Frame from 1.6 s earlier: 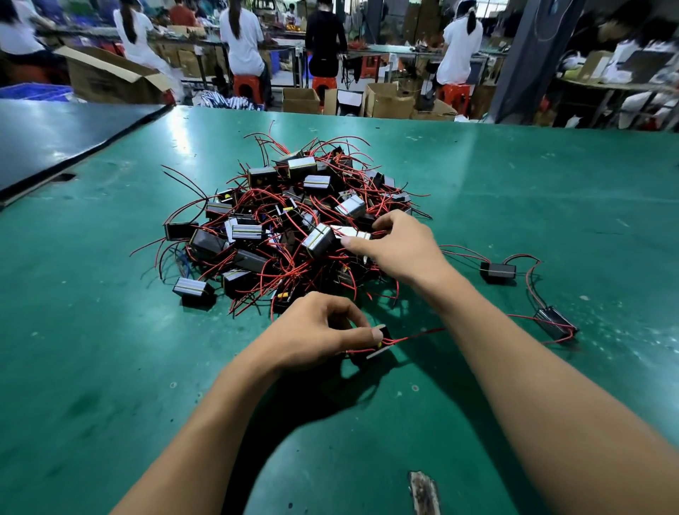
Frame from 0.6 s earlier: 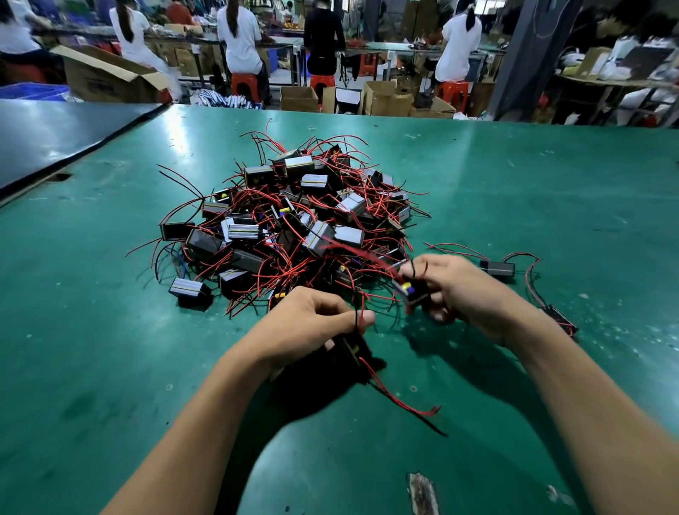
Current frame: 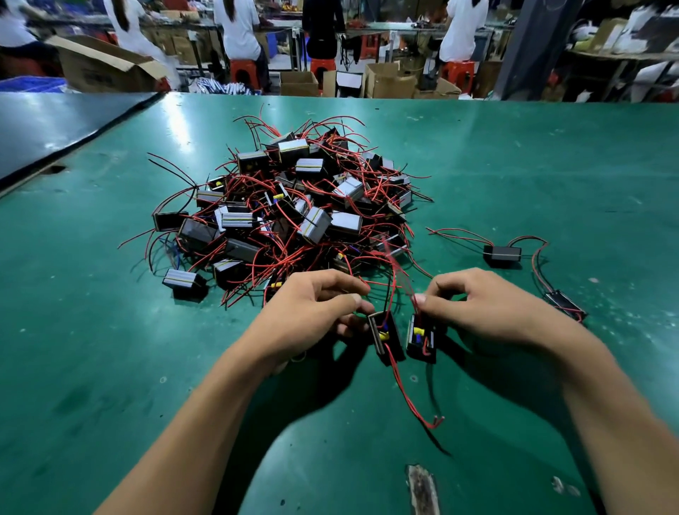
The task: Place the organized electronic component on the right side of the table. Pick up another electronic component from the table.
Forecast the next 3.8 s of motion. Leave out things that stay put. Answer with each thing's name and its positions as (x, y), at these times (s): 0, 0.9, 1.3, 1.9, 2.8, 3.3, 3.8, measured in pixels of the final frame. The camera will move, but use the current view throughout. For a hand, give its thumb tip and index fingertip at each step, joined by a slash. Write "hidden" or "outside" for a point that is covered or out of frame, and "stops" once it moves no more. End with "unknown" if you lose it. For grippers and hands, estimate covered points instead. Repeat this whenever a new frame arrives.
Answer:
black electronic module with red wires: (384, 334) (364, 346) (360, 343) (364, 344) (362, 329) (356, 305) (362, 333)
black electronic module with red wires: (421, 339) (414, 338) (412, 337) (421, 326) hidden hidden (434, 330)
left hand: (355, 301)/(364, 296) (376, 337)/(385, 303) (345, 334)/(371, 310) (339, 334)/(369, 317) (360, 321)/(379, 294) (423, 312)/(449, 308) (360, 290)/(371, 287)
right hand: (408, 297)/(425, 316) (421, 291)/(443, 295) (405, 306)/(412, 295) (396, 305)/(403, 303) (390, 308)/(397, 314) (421, 310)/(420, 311) (399, 305)/(410, 315)

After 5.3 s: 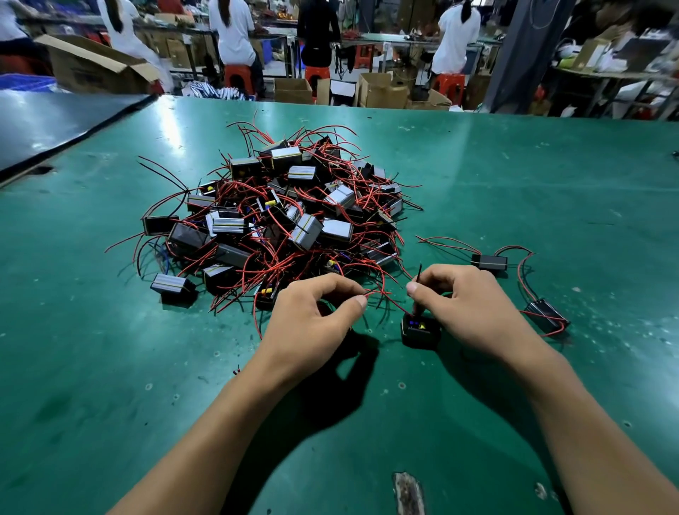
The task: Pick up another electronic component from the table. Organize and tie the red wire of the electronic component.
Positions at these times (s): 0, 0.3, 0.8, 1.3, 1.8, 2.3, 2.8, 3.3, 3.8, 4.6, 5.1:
black electronic module with red wires: hidden (339, 333) (328, 343) (337, 344) (338, 351) (338, 348) (338, 346) (332, 340) (335, 342) (341, 345) (345, 349)
black electronic module with red wires: (420, 330) (417, 328) (428, 332) (427, 339) (427, 336) (425, 335) (428, 337) (415, 334) (414, 333) (408, 336) (408, 340)
left hand: (361, 296)/(364, 299) (360, 293)/(360, 297) (346, 285)/(350, 294) (360, 294)/(361, 288) (368, 300)/(361, 293) (367, 317)/(370, 312) (357, 301)/(362, 292) (351, 293)/(352, 289) (364, 311)/(370, 299) (360, 292)/(357, 283) (362, 296)/(365, 285)
right hand: (410, 283)/(418, 302) (408, 283)/(415, 299) (417, 284)/(425, 299) (384, 309)/(389, 309) (388, 295)/(394, 297) (389, 297)/(395, 295) (388, 297)/(394, 296) (381, 300)/(391, 297) (380, 302)/(388, 297) (380, 299)/(374, 298) (372, 317)/(385, 306)

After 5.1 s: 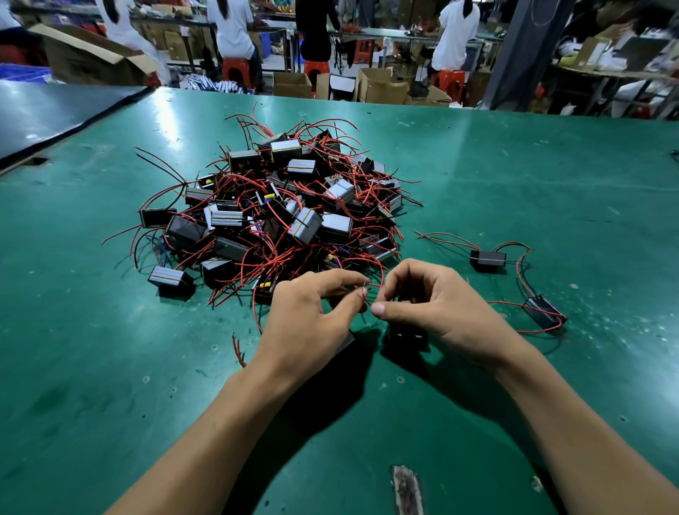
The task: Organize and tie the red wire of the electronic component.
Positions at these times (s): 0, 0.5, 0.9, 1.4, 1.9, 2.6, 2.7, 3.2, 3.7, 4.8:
right hand: (371, 311)/(384, 300) (369, 308)/(390, 299) (370, 309)/(391, 300) (400, 267)/(414, 250) (394, 275)/(386, 271) (370, 281)/(375, 292) (372, 280)/(377, 291) (371, 296)/(368, 290) stops

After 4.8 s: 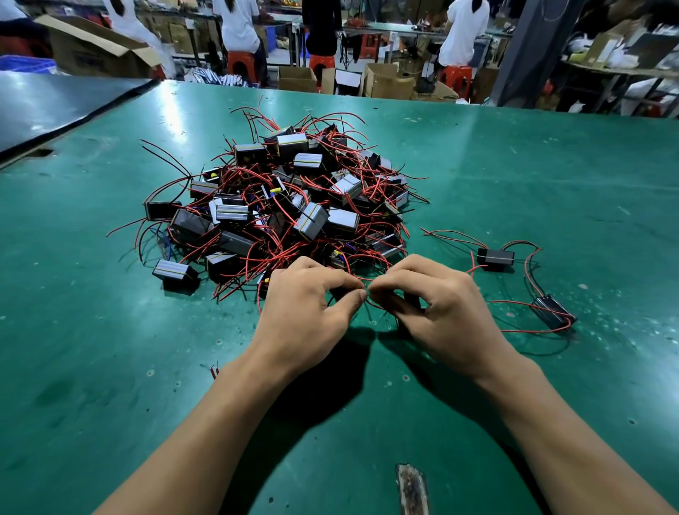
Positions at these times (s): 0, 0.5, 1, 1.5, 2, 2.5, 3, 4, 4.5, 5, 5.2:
black electronic module with red wires: hidden hidden (412, 327) (406, 323) (413, 324) (420, 326) (420, 330) (413, 340) stops
left hand: (370, 289)/(370, 283) (372, 294)/(373, 288) (371, 295)/(378, 289) (365, 292)/(371, 282) (367, 295)/(371, 284) (359, 292)/(369, 281) (356, 287)/(362, 295) (363, 291)/(370, 294) (362, 290)/(363, 288) (370, 305)/(369, 296) (371, 309)/(368, 308)
right hand: (376, 293)/(372, 287) (375, 287)/(375, 287) (377, 284)/(385, 294) (380, 288)/(375, 281) (377, 290)/(377, 291) (393, 285)/(396, 276) (387, 298)/(385, 297) (376, 307)/(377, 309) (370, 298)/(366, 293) (374, 298)/(374, 300) (372, 296)/(372, 298)

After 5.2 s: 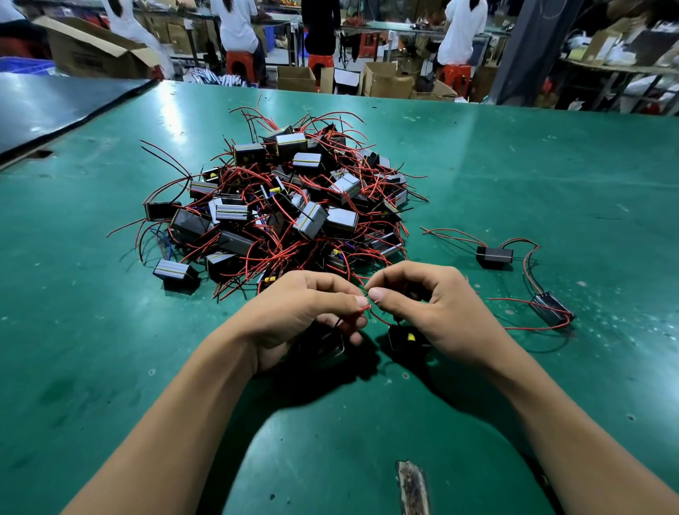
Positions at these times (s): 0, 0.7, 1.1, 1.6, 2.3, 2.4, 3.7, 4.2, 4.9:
left hand: (370, 307)/(367, 306) (370, 305)/(365, 306) (370, 298)/(368, 299) (361, 288)/(361, 284) (366, 293)/(363, 291) (366, 294)/(363, 292) (368, 294)/(372, 296) (371, 294)/(373, 298) (363, 294)/(365, 302)
right hand: (372, 294)/(371, 296) (377, 282)/(378, 293) (375, 282)/(374, 289) (381, 302)/(378, 304) (374, 306)/(373, 312) (374, 306)/(373, 312) (370, 281)/(373, 291) (369, 285)/(376, 294) (374, 294)/(367, 287)

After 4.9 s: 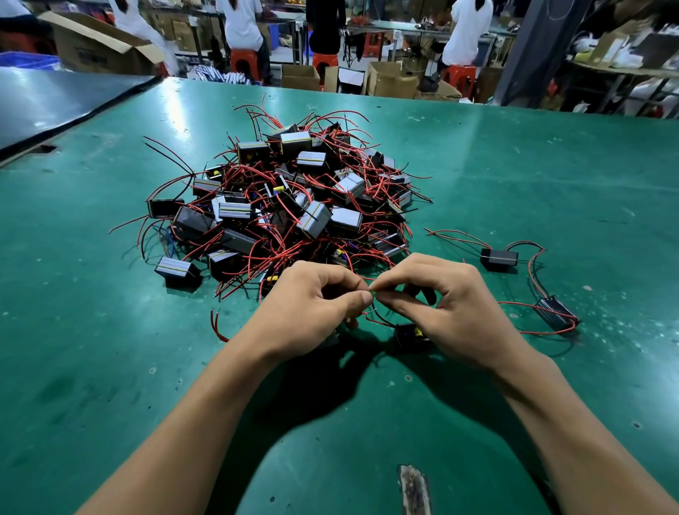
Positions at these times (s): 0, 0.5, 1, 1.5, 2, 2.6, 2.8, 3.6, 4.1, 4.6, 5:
black electronic module with red wires: (328, 340) (330, 336) (326, 336) (330, 335) (320, 337) (315, 337) (316, 338) (343, 319) (357, 308) (462, 250) hidden
black electronic module with red wires: (414, 337) (412, 341) (408, 339) (414, 338) (408, 335) (406, 341) (406, 342) (417, 339) (406, 321) (483, 283) hidden
left hand: (368, 294)/(370, 303) (367, 296)/(368, 309) (373, 291)/(373, 297) (372, 299)/(373, 300) (366, 292)/(367, 294) (368, 297)/(372, 299) (368, 297)/(373, 299) (358, 274)/(366, 283) (333, 258)/(345, 254) (318, 244)/(326, 251) (338, 276)/(341, 277)
right hand: (380, 295)/(372, 288) (377, 300)/(367, 291) (377, 287)/(378, 289) (375, 291)/(381, 303) (376, 290)/(378, 293) (378, 287)/(374, 280) (376, 288)/(374, 280) (393, 270)/(396, 278) (387, 281)/(392, 288) (509, 215)/(508, 220) (484, 238)/(521, 203)

